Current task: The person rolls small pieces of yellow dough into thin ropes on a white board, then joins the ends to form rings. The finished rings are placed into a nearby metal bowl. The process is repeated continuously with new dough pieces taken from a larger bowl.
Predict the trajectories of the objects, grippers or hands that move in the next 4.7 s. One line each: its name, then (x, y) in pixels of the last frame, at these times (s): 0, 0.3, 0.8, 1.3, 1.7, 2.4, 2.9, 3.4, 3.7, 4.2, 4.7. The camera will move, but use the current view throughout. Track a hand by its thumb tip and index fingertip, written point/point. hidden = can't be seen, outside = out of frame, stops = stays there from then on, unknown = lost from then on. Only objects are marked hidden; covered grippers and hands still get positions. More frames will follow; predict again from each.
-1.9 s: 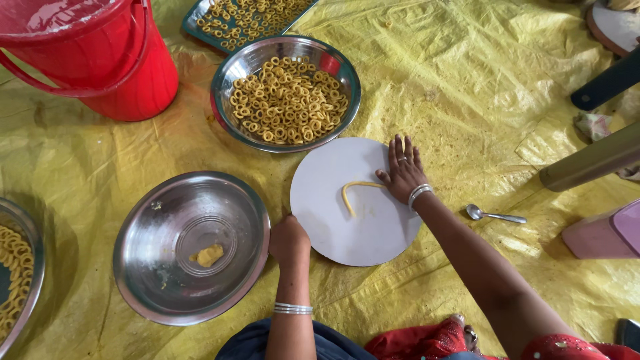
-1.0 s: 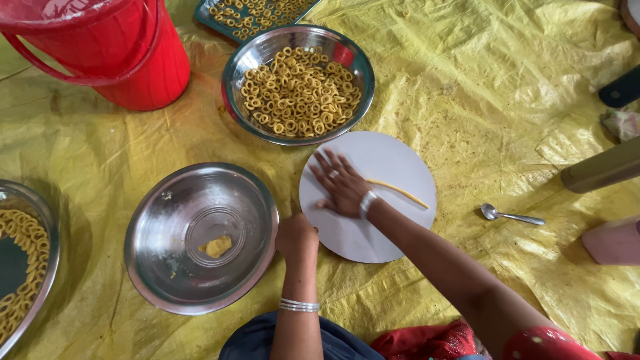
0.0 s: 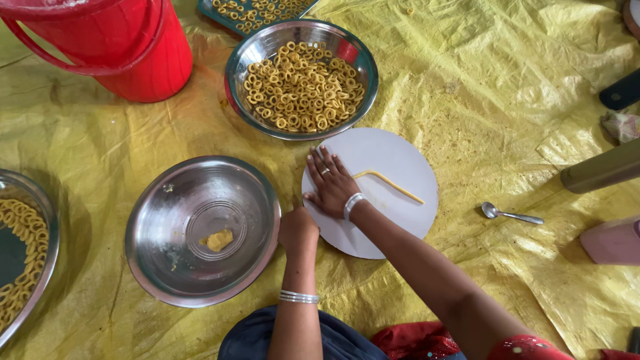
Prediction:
yellow dough rope: (376, 173) (374, 179) (370, 175) (372, 177) (374, 174) (374, 178) (369, 172) (365, 172) (365, 174) stops
left hand: (311, 221)/(310, 225) (307, 220)/(306, 221) (312, 223)/(307, 218) (314, 226)/(309, 223) (316, 228)/(308, 223) (318, 230)/(309, 223) (317, 228)/(310, 225) (318, 229)/(308, 223) (317, 219)/(303, 220) (302, 197)/(294, 195) (301, 196)/(293, 191)
right hand: (304, 197)/(311, 159) (335, 217)/(340, 173) (293, 190)/(298, 149) (349, 247)/(348, 196) (331, 237)/(332, 193) (341, 254)/(345, 206) (337, 221)/(342, 179) (330, 215)/(334, 177) (335, 238)/(338, 198) (330, 239)/(332, 201) (332, 266)/(331, 218)

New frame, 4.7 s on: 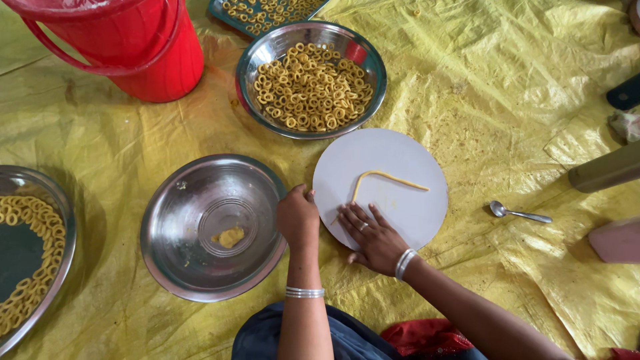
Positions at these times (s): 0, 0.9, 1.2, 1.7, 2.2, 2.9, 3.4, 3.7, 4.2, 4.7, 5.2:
yellow dough rope: (372, 172) (370, 171) (377, 174) (347, 152) (351, 178) stops
left hand: (310, 190)/(303, 186) (320, 199)/(314, 203) (321, 201)/(312, 212) (328, 202)/(326, 219) (371, 199)/(379, 201) (366, 193)/(367, 190) (374, 200)/(373, 193) (372, 199)/(372, 193) (373, 200)/(369, 190) (369, 196)/(369, 191) (375, 202)/(370, 189)
right hand: (341, 259)/(340, 212) (351, 224)/(338, 219) (337, 212)/(333, 214) (391, 86)/(393, 73) (407, 202)/(405, 196) (399, 197)/(393, 192) (408, 195)/(405, 191) (415, 199)/(417, 191) (392, 203)/(390, 198) (385, 204)/(386, 193) (383, 209)/(384, 194)

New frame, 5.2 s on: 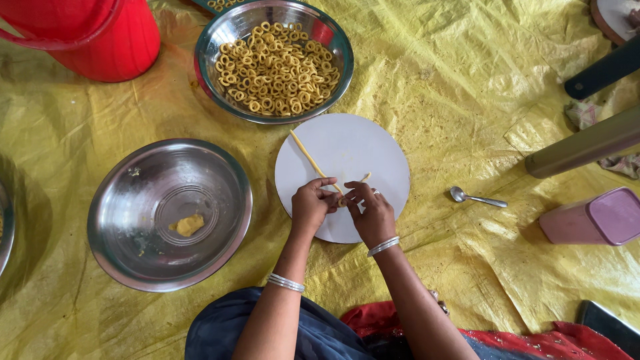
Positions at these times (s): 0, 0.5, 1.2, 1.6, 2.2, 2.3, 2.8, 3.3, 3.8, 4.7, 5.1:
yellow dough rope: (315, 166) (316, 167) (317, 173) (319, 176) (314, 170) (316, 174) (321, 178) (321, 178) (320, 176) (345, 202) (344, 187)
yellow dough ring: (341, 202) (338, 207) (339, 214) (335, 209) (344, 221) (347, 221) hidden hidden hidden hidden hidden
left hand: (340, 193)/(336, 181) (341, 202)/(327, 176) (338, 210)/(334, 186) (336, 208)/(336, 191) (328, 191)/(327, 179) (317, 181)/(319, 172) (305, 177)/(308, 169) (307, 179)/(311, 172) (307, 180)/(311, 172) (329, 191)/(337, 192) (323, 190)/(326, 179)
right hand: (348, 202)/(348, 186) (350, 201)/(344, 191) (355, 201)/(344, 195) (363, 197)/(356, 187) (355, 196)/(341, 200) (357, 194)/(343, 197) (351, 89)/(349, 74) (375, 180)/(373, 180) (355, 201)/(355, 201) (377, 203)/(378, 203) (381, 180)/(381, 179)

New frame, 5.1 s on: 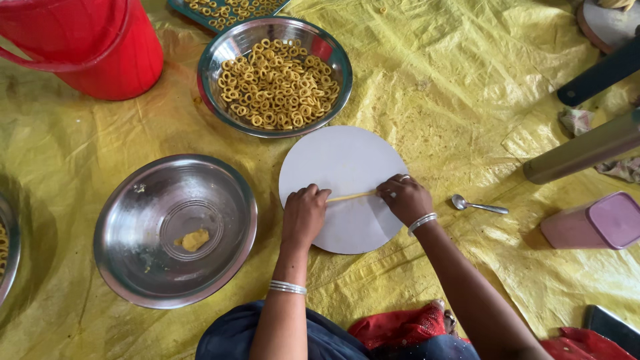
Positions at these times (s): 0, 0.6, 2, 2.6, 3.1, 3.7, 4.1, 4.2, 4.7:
yellow dough rope: (346, 197) (345, 195) (342, 208) (342, 209) (354, 208) (315, 190) stops
short yellow dough strip: hidden hidden (302, 193) (322, 180) (331, 152) stops
small yellow dough piece: hidden hidden hidden hidden hidden (370, 203) (364, 204) (362, 204) (353, 205)
left hand: (326, 201)/(328, 190) (327, 195)/(327, 187) (293, 200)/(295, 200) (323, 190)/(312, 169) (335, 207)/(331, 193) (312, 195)/(310, 191) (304, 194)/(304, 183) stops
right hand: (382, 189)/(382, 188) (367, 179)/(372, 155) (346, 195)/(361, 160) (342, 202)/(339, 168) (347, 159)/(343, 151) (374, 202)/(374, 202) (353, 199)/(368, 164) (343, 216)/(353, 176) (360, 199)/(362, 172)

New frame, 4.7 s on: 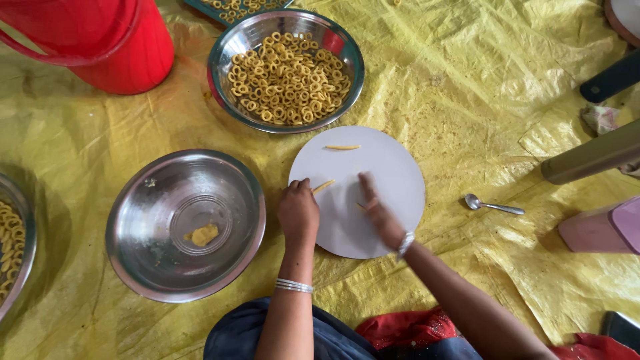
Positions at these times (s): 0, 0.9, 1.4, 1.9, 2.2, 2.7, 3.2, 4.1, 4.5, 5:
small yellow dough piece: (360, 205) (347, 211) (356, 203) (364, 196) (369, 192) (343, 213) hidden hidden (365, 229) (349, 206)
left hand: (309, 189)/(307, 181) (341, 183)/(349, 169) (335, 196)/(356, 172) (313, 202)/(346, 172) (310, 188)/(361, 173) (337, 186)/(350, 167) (324, 190)/(352, 170) (316, 192)/(357, 169) (326, 187)/(359, 172) (310, 185)/(354, 165)
right hand: (367, 199)/(369, 171) (348, 216)/(350, 207) (312, 197)/(342, 151) (335, 181)/(352, 158) (377, 168)/(362, 147) (368, 188)/(375, 148) (323, 199)/(342, 167) (338, 186)/(357, 157) (343, 192)/(359, 159) (384, 194)/(370, 160)

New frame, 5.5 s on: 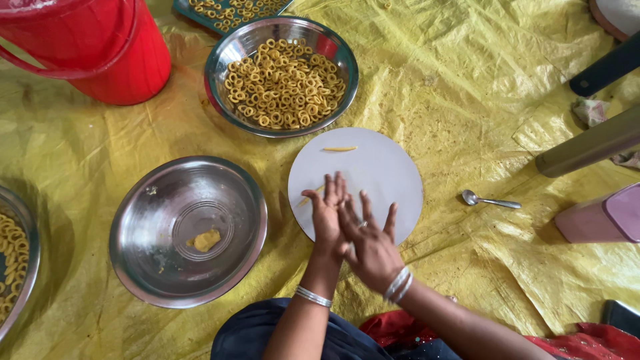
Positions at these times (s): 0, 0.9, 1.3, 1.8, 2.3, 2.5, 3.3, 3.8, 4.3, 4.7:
left hand: (305, 192)/(333, 176) (293, 195)/(330, 176) (291, 195)/(330, 175) (287, 188)/(333, 163) (302, 192)/(344, 182) (300, 192)/(349, 179) (297, 192)/(345, 176) (323, 188)/(353, 172) (312, 187)/(361, 171) (308, 190)/(353, 169)
right hand: (341, 235)/(342, 195) (327, 250)/(329, 209) (330, 254)/(333, 216) (350, 231)/(340, 206) (351, 233)/(338, 209) (346, 233)/(336, 211) (359, 234)/(337, 207) (322, 195)/(344, 149) (330, 183)/(357, 143) (326, 179)/(351, 142)

